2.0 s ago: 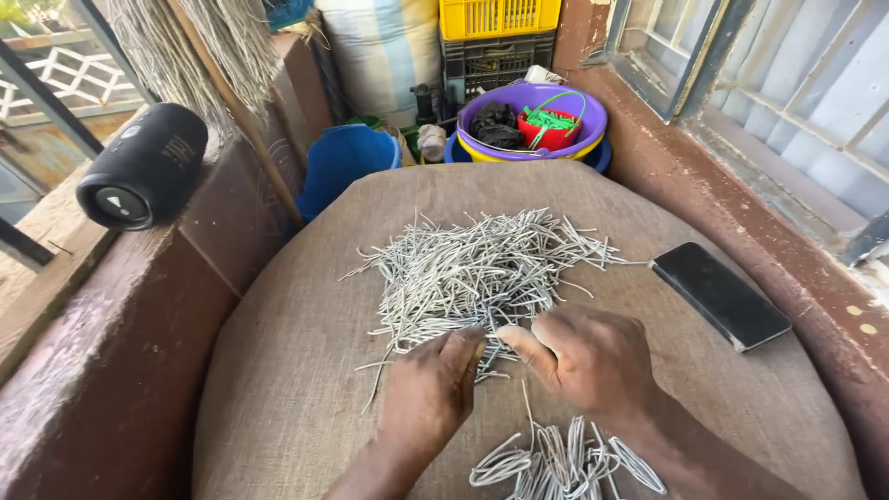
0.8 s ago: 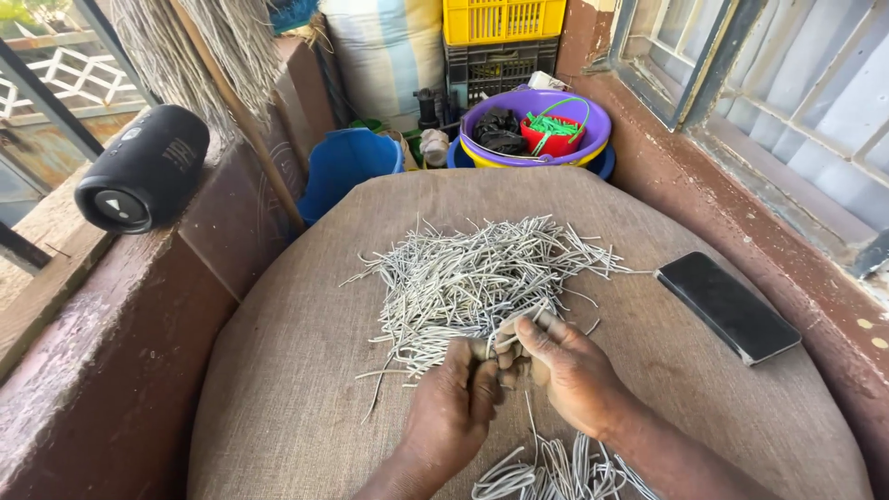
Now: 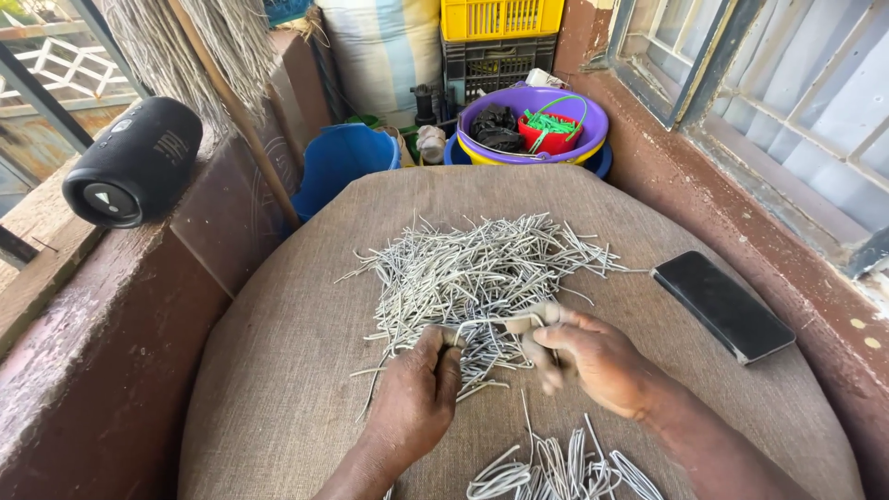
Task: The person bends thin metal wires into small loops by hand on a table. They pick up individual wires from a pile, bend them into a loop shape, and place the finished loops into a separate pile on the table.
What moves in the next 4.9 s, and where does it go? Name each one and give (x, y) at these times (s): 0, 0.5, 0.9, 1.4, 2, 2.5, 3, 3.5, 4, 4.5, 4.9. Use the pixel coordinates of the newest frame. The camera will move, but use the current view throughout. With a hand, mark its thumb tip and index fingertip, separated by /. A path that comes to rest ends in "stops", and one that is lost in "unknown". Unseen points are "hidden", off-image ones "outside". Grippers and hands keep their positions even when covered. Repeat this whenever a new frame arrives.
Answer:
thin gray wire: (500, 321) (487, 336) (462, 369) (502, 336) (502, 336) (498, 334) (522, 317) (497, 350) (476, 346) (466, 358) (495, 359)
left hand: (455, 354)/(460, 355) (463, 345)/(472, 360) (422, 356)/(443, 347) (470, 351)/(467, 355) (474, 357)/(466, 358) (471, 354)/(457, 362) (481, 384)/(491, 393) (490, 371)/(497, 352) (454, 344)/(460, 344) (452, 359)/(479, 346) (471, 370)/(481, 356)
right hand: (537, 333)/(507, 332) (526, 320)/(545, 370) (499, 364)/(479, 433) (547, 325)/(567, 372) (545, 321)/(549, 348) (531, 317)/(548, 339) (554, 310)/(601, 347) (501, 362)/(518, 373) (500, 360)/(495, 402) (486, 377)/(488, 418) (531, 355)/(564, 394)

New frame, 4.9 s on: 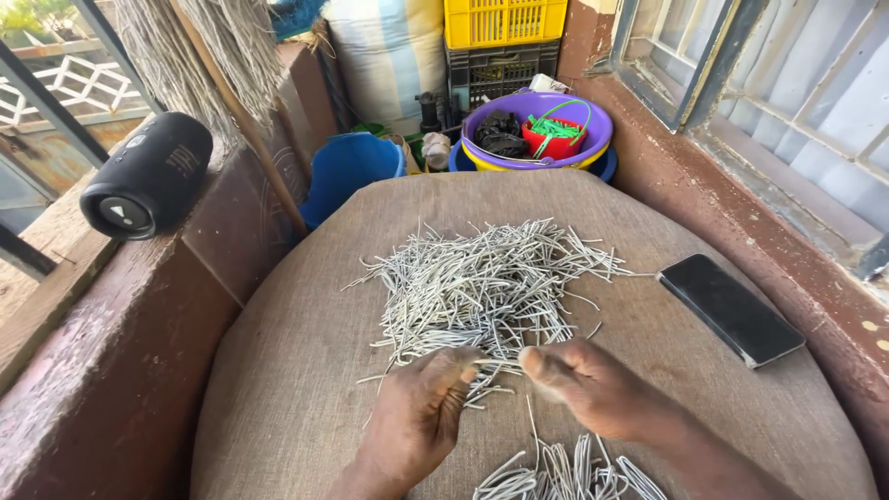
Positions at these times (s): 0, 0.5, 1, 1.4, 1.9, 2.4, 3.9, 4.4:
thin gray wire: (499, 362) (508, 347) (505, 355) (478, 334) (476, 349) hidden hidden hidden
looped gray wire bundle: (504, 485) (504, 485) (504, 485) (504, 485) (504, 485) (504, 485) (492, 491) (506, 358)
left hand: (474, 374)/(485, 359) (454, 373)/(492, 338) (462, 379)/(482, 366) (469, 335)/(479, 347) (462, 344)/(479, 360) (437, 357)/(416, 377) (442, 331)/(445, 329) (498, 393)/(502, 356)
right hand: (534, 359)/(569, 397) (529, 348)/(580, 376) (523, 347)/(568, 390) (504, 338)/(520, 390) (498, 356)/(522, 409) (530, 376)/(567, 386) outside/(515, 475) (516, 347)/(510, 353)

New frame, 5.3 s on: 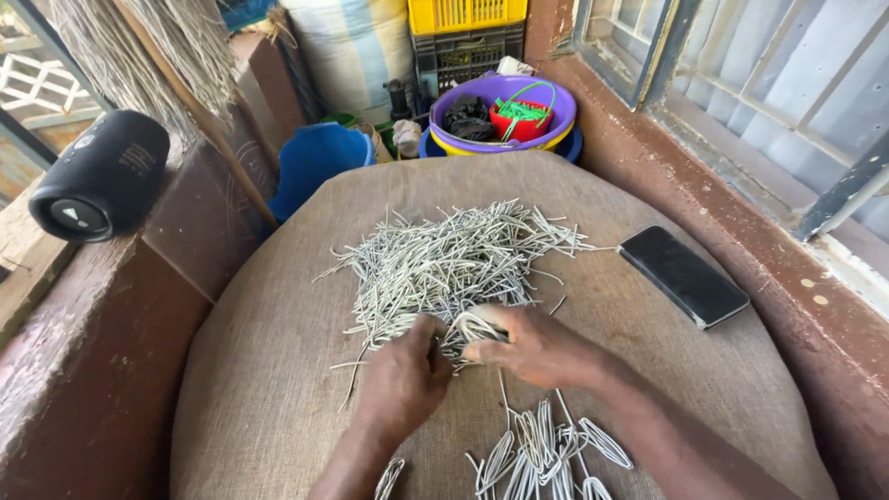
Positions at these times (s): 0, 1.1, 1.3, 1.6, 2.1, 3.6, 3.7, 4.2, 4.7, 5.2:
looped gray wire bundle: (475, 329) (500, 337) (491, 309) (488, 324) (465, 327) (419, 350) (433, 334) (427, 336) stops
left hand: (434, 351)/(440, 337) (444, 336)/(439, 367) (444, 332)/(448, 339) (426, 324)/(452, 325) (417, 324)/(436, 337) (392, 338)/(420, 319) (403, 340)/(420, 323) (399, 331)/(426, 313) (402, 329)/(429, 312) (402, 316)/(425, 297)
right hand: (463, 349)/(467, 310) (498, 362)/(508, 367) (485, 327)/(465, 315) (511, 293)/(472, 350) (487, 315)/(485, 363) (440, 342)/(453, 405) (449, 335)/(497, 363) (438, 339)/(462, 379) (439, 348)/(457, 384) (437, 339)/(463, 381)

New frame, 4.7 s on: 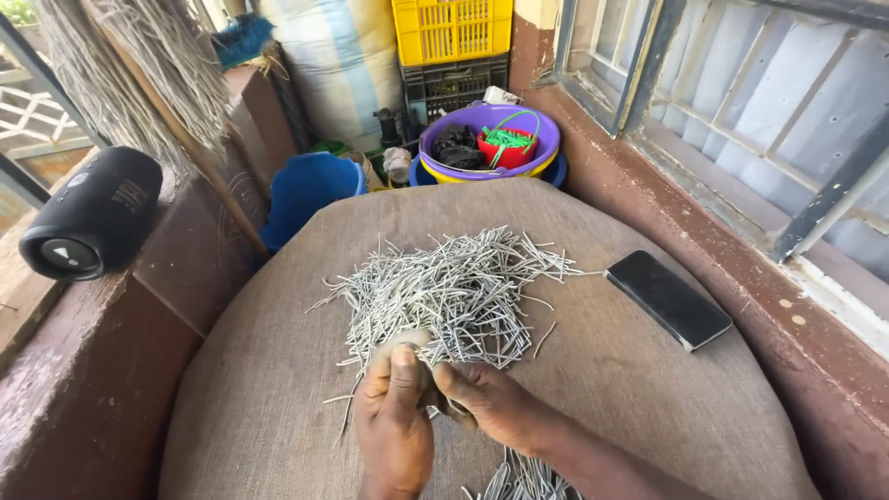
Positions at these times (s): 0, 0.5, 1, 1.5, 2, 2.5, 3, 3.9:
looped gray wire bundle: (426, 361) (426, 361) (488, 352) (460, 377) (500, 356) (487, 350) (474, 333) (457, 363)
left hand: (404, 354)/(430, 336) (402, 340)/(425, 321) (420, 354)/(419, 323) (427, 346)/(447, 363) (395, 348)/(422, 361) (356, 334)/(359, 377) (421, 353)/(426, 347) (428, 370)/(441, 357)
right hand: (440, 372)/(458, 408) (437, 363)/(464, 404) (483, 344)/(473, 354) (460, 368)/(466, 392) (504, 314)/(490, 340) (491, 334)/(479, 362) (488, 330)/(468, 353) (477, 326)/(484, 394)

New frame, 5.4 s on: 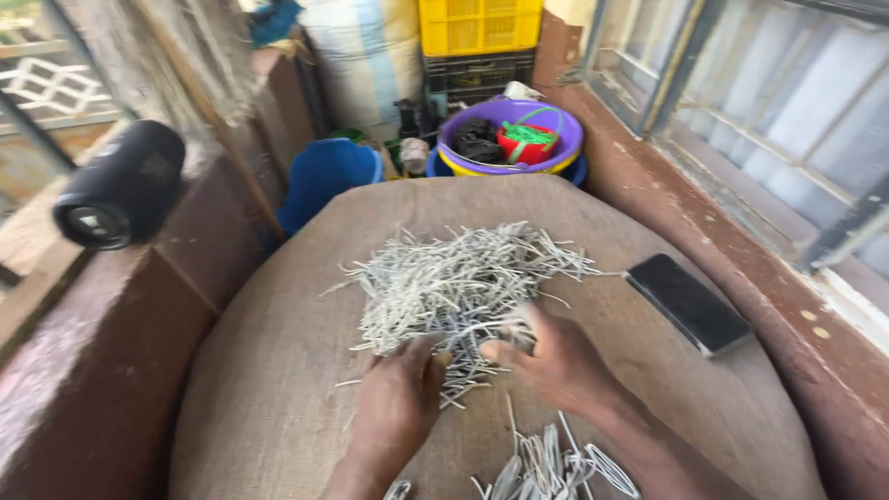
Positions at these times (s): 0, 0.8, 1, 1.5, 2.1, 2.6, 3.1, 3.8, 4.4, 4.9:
looped gray wire bundle: (514, 329) (507, 345) (502, 349) (493, 338) (512, 348) (521, 349) (509, 355) (499, 353) (506, 329) (484, 343)
left hand: (445, 357)/(442, 340) (465, 356)/(473, 352) (464, 357)/(467, 367) (438, 346)/(455, 356) (471, 368)/(460, 372) (494, 378)/(494, 353) (486, 383)/(486, 356) (469, 371)/(478, 343) (470, 366)/(466, 341) (459, 359)/(469, 377)
right hand: (488, 347)/(511, 337) (484, 343)/(479, 352) (471, 367)/(471, 377) (498, 361)/(473, 352) (535, 313)/(540, 377) (556, 315)/(569, 351) (529, 309)/(561, 353) (504, 314)/(516, 367) (522, 302)/(509, 342) (506, 346)/(486, 329)

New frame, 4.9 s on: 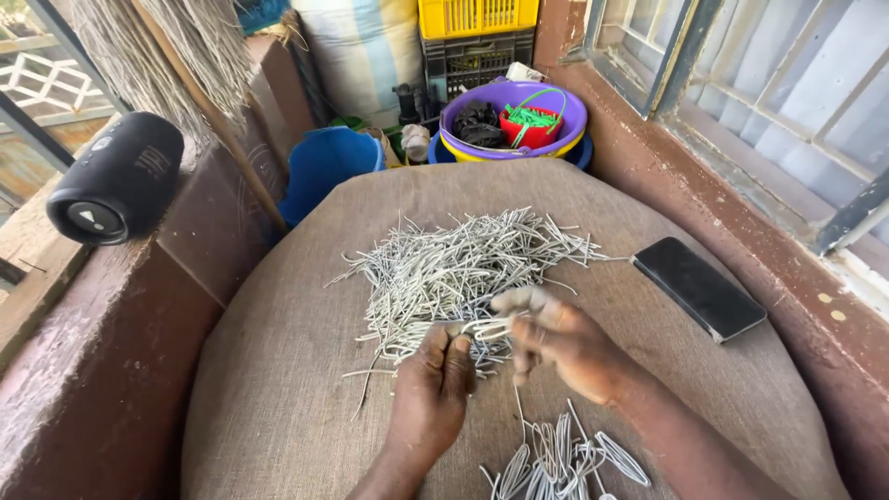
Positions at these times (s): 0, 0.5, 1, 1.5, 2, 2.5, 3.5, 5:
looped gray wire bundle: (490, 328) (503, 320) (507, 337) (491, 331) (488, 335) (466, 338) (464, 341) (497, 330)
left hand: (465, 344)/(476, 361) (475, 344)/(486, 364) (444, 337)/(437, 361) (441, 335)/(454, 352) (454, 344)/(456, 339) (423, 349)/(442, 337) (420, 336)/(429, 320) (463, 342)/(474, 340)
right hand: (512, 330)/(492, 313) (488, 333)/(485, 335) (512, 353)/(532, 357) (520, 315)/(522, 367) (506, 316)/(556, 348) (494, 327)/(540, 360) (488, 326)/(494, 396) (484, 347)/(481, 312)

